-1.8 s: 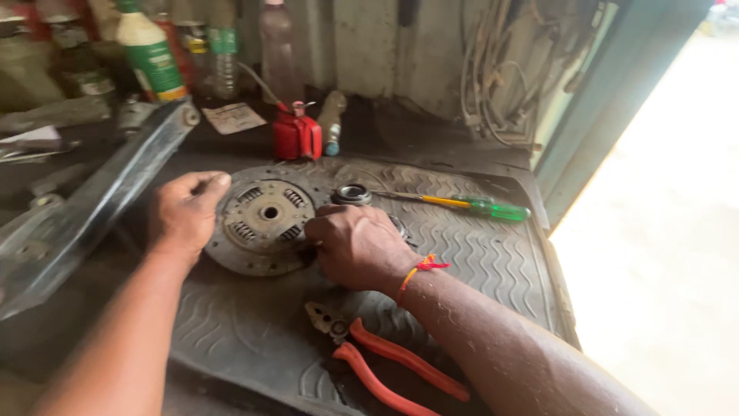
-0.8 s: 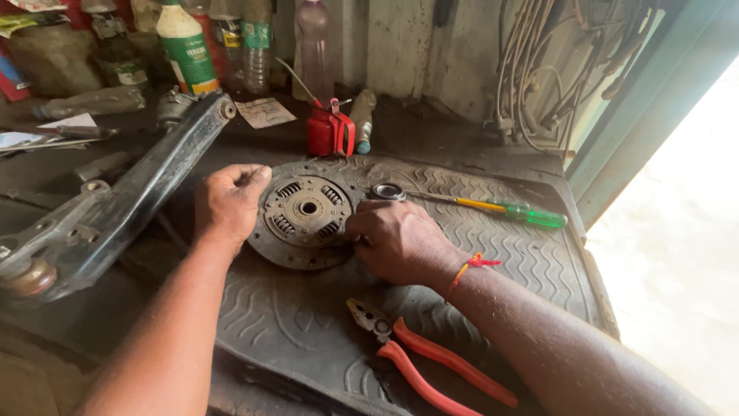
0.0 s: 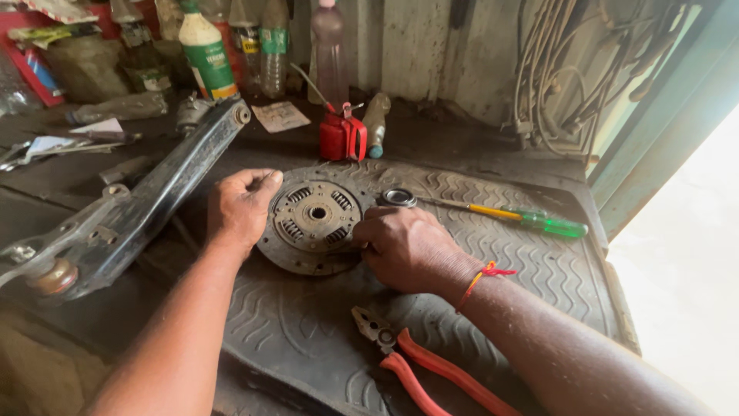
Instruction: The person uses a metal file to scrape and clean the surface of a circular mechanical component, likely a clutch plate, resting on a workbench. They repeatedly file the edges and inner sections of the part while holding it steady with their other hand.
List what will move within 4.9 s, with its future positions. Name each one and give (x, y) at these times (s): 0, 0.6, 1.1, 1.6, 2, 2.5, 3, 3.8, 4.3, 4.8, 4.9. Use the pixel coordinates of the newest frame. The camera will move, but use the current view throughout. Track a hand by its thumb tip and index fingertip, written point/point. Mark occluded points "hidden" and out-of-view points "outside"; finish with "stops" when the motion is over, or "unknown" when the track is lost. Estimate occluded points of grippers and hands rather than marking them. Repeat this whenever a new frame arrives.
flat metal file blade: (342, 247) (342, 248) (356, 189) (423, 162) (395, 178) (382, 183) (369, 186) (397, 181) (357, 199) (386, 205) (398, 190)
left hand: (280, 175)/(275, 176) (280, 176)/(275, 177) (275, 176)/(275, 178) (271, 172)/(274, 188) (278, 176)/(262, 197) (277, 174)/(266, 184) stops
right hand: (369, 250)/(359, 243) (369, 254)/(358, 246) (370, 206)/(370, 194) (409, 159)/(421, 151) (388, 202)/(397, 185) (370, 222)/(379, 206) (371, 226)/(380, 208) (378, 220)/(388, 208) (351, 244)/(365, 226) (386, 250)/(396, 238) (394, 233)/(407, 223)

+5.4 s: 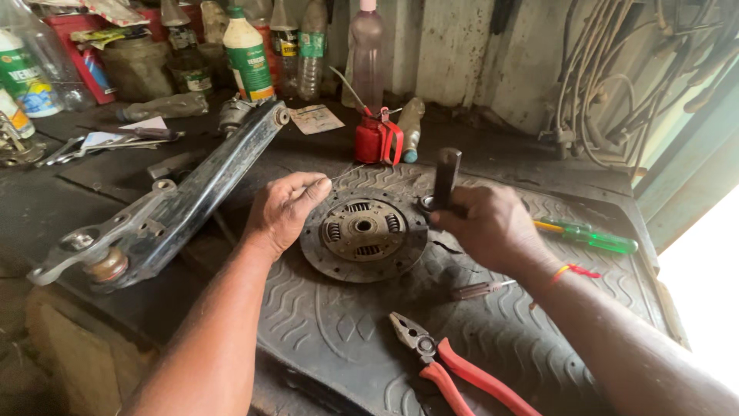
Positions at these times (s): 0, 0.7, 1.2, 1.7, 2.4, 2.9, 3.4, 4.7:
round metal clutch plate: (364, 228) (362, 230) (366, 232) (366, 232) (370, 229) (373, 227) (374, 253) (376, 254)
flat metal file blade: (443, 188) (404, 211) (413, 202) (422, 192) (423, 185) (424, 180) (439, 150) (407, 222)
left hand: (326, 185)/(324, 183) (326, 180)/(320, 187) (328, 180)/(323, 193) (328, 182)/(322, 191) (331, 179)/(325, 189) (337, 181)/(327, 187) (347, 172)/(345, 197) (348, 176)/(343, 190)
right hand: (433, 217)/(446, 210) (399, 252)/(410, 234) (396, 244)/(406, 231) (412, 233)/(420, 218) (394, 251)/(401, 242) (423, 218)/(434, 209) (429, 205)/(440, 189) (426, 253)/(431, 237)

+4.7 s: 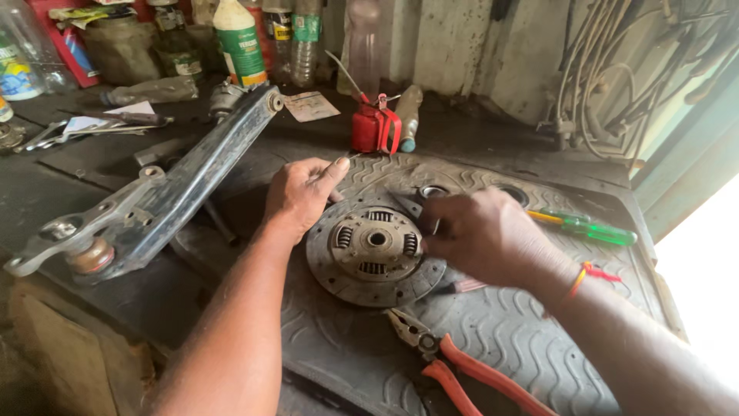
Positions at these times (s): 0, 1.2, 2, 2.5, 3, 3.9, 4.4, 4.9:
flat metal file blade: (410, 210) (515, 164) (477, 187) (465, 199) (466, 195) hidden hidden hidden
red-handled pliers: (447, 362) (447, 362) (447, 362) (447, 362) (447, 362) (440, 356) (506, 297) (569, 241)
right hand: (429, 242)/(435, 225) (486, 162)/(487, 159) (444, 204)/(441, 193) (443, 212)/(440, 201) (444, 206)/(440, 193) (433, 320)/(438, 306) (444, 292)/(445, 263) (461, 182)/(477, 172)

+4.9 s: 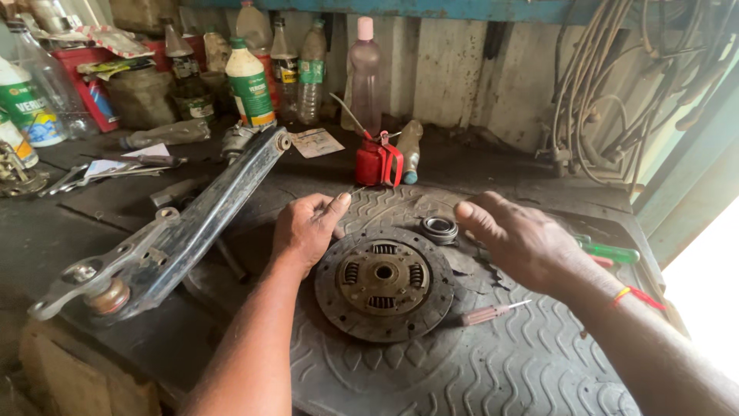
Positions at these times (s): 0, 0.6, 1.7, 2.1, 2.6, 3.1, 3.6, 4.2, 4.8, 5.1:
flat metal file blade: hidden (452, 270) (426, 247) (423, 253) (427, 245) (446, 257) (437, 252) (451, 261) (456, 257) (450, 256)
right hand: (461, 216)/(477, 205) (464, 278)/(455, 262) (451, 255)/(452, 253) (438, 257)/(441, 253) (447, 254)/(443, 247) (459, 259)/(454, 252) (457, 257)/(460, 255) (465, 266)/(463, 257) (474, 268)/(469, 260) (469, 265)/(462, 256)

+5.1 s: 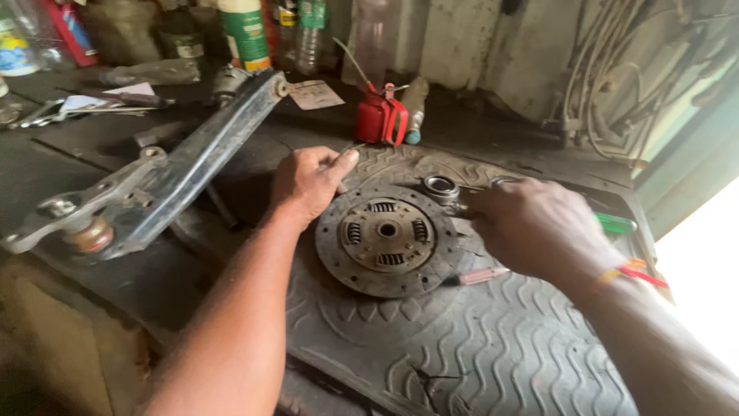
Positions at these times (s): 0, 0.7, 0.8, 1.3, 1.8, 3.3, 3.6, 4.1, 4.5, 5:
flat metal file blade: (457, 213) (444, 203) (442, 212) (436, 200) (463, 214) (506, 241) (503, 244) (509, 149) (480, 185) (457, 211)
small pink-handled screwdriver: (482, 275) (482, 275) (482, 275) (482, 275) (482, 275) (505, 170) (464, 178) stops
right hand: (477, 222)/(469, 214) (458, 209)/(458, 206) (457, 216)/(455, 210) (455, 211)/(458, 205) (466, 226)/(470, 213) (504, 187)/(510, 170) (490, 245)/(500, 227) (511, 173)/(507, 169) (472, 192)/(481, 177) (456, 225)/(459, 211)

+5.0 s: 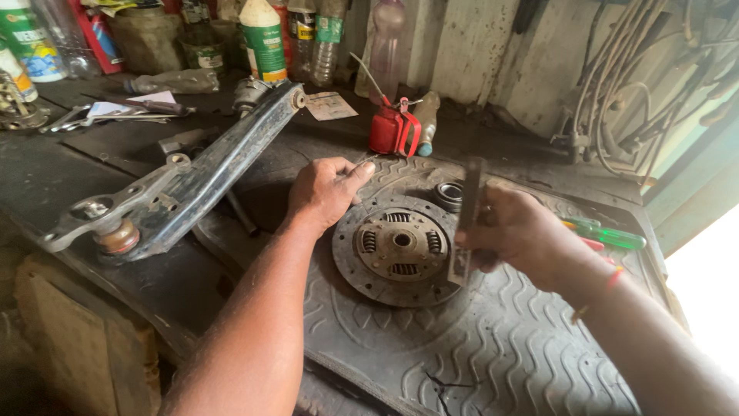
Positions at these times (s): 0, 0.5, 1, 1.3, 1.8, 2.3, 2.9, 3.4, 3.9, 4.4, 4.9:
round metal clutch plate: (402, 243) (403, 243) (402, 243) (400, 243) (399, 243) (401, 241) (397, 244) (397, 248) (396, 246) (387, 223) (393, 224)
flat metal file blade: (466, 222) (491, 207) (459, 226) (460, 228) (495, 193) (488, 194) (497, 190) (497, 192) (477, 201) (501, 175) (432, 245)
left hand: (371, 167)/(359, 184) (373, 168)/(360, 184) (375, 168)/(363, 186) (373, 169)/(360, 186) (372, 169)/(358, 185) (372, 168)/(359, 184) (385, 207)/(372, 199) (381, 198)/(361, 199) (388, 198)/(354, 207) (366, 178)/(344, 189) (368, 178)/(345, 187)
right hand: (465, 235)/(468, 221) (473, 224)/(475, 211) (456, 242)/(457, 220) (461, 242)/(465, 227) (475, 217)/(487, 205) (477, 218)/(492, 203) (474, 224)/(482, 216) (472, 227)/(482, 219) (459, 243)/(465, 236) (477, 210)/(489, 199) (436, 245)/(444, 243)

